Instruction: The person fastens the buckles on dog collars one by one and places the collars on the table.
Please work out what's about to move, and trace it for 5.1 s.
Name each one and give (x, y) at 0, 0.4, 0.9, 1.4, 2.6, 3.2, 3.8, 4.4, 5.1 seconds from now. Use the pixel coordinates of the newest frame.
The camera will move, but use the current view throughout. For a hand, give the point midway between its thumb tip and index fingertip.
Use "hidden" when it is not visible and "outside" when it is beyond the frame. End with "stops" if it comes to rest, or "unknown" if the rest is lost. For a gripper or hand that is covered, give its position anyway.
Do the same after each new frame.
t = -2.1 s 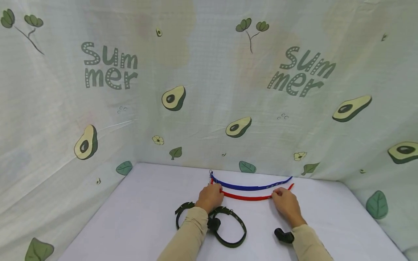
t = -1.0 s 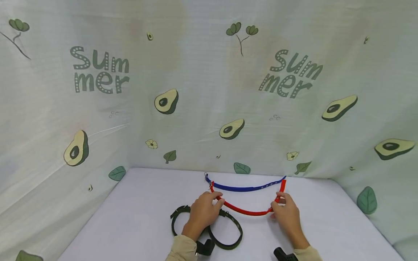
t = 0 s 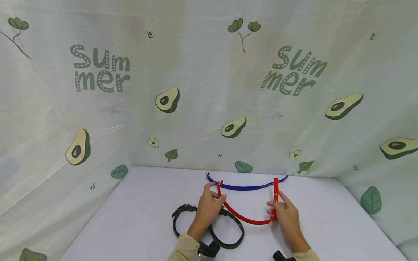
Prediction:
red dog collar: (253, 222) (252, 225) (255, 232) (253, 239) stops
left hand: (222, 192) (222, 193) (227, 193) (230, 194) (234, 190) (237, 190) (238, 190) (240, 191) (246, 197)
right hand: (282, 200) (278, 200) (275, 200) (268, 199) (262, 197) (259, 198) (256, 201) (255, 203) (254, 204)

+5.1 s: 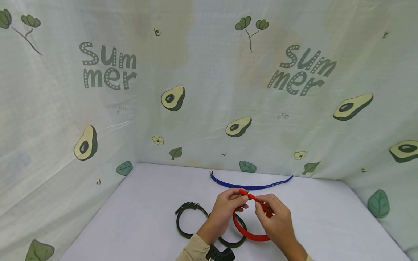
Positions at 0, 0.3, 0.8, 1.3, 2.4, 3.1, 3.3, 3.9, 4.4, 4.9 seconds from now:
left hand: (250, 197) (250, 196) (249, 194) (252, 195) (246, 190) (257, 200) (261, 205) (259, 202) stops
right hand: (258, 204) (257, 202) (253, 201) (254, 203) (258, 205) (261, 200) (262, 199) (266, 198) (269, 197) (267, 202)

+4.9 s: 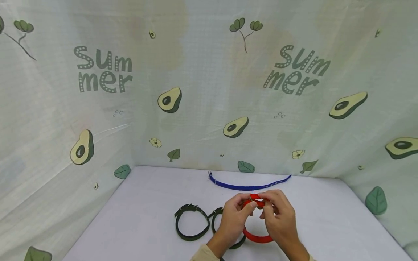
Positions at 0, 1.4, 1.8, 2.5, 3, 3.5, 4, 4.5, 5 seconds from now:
left hand: (258, 202) (255, 200) (252, 197) (253, 196) (248, 193) (243, 190) (242, 191) (257, 201) (259, 203)
right hand: (266, 201) (264, 201) (262, 199) (253, 203) (255, 205) (256, 206) (258, 205) (260, 201) (260, 199)

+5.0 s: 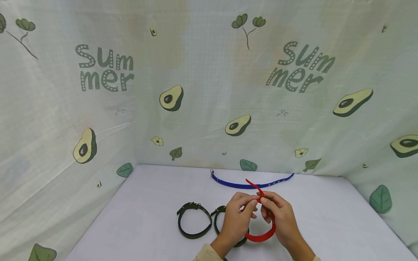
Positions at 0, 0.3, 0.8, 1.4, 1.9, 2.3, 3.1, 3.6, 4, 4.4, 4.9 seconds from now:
red dog collar: (259, 239) (259, 237) (259, 241) (261, 237) (256, 233) (253, 229) (254, 226) (254, 232) (256, 237) (260, 243) (260, 243)

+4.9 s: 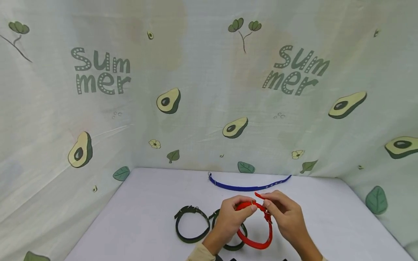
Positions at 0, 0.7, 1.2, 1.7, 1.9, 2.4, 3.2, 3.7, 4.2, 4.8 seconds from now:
red dog collar: (258, 246) (256, 245) (257, 245) (256, 243) (254, 239) (254, 239) (256, 249) (263, 251) (271, 252) (274, 256)
left hand: (259, 206) (260, 207) (260, 207) (258, 204) (254, 202) (251, 199) (252, 209) (254, 212) (258, 220) (259, 227)
right hand: (266, 201) (268, 206) (266, 207) (261, 205) (260, 201) (257, 204) (258, 213) (265, 210) (270, 211) (282, 232)

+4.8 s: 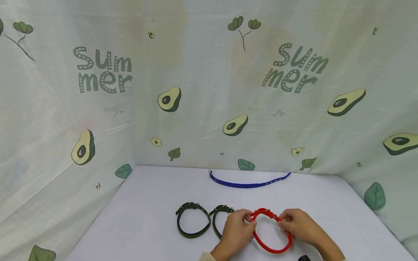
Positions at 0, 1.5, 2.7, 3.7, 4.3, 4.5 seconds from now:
left hand: (259, 223) (253, 221) (228, 203) (223, 186) stops
right hand: (281, 228) (277, 224) (277, 199) (280, 185) stops

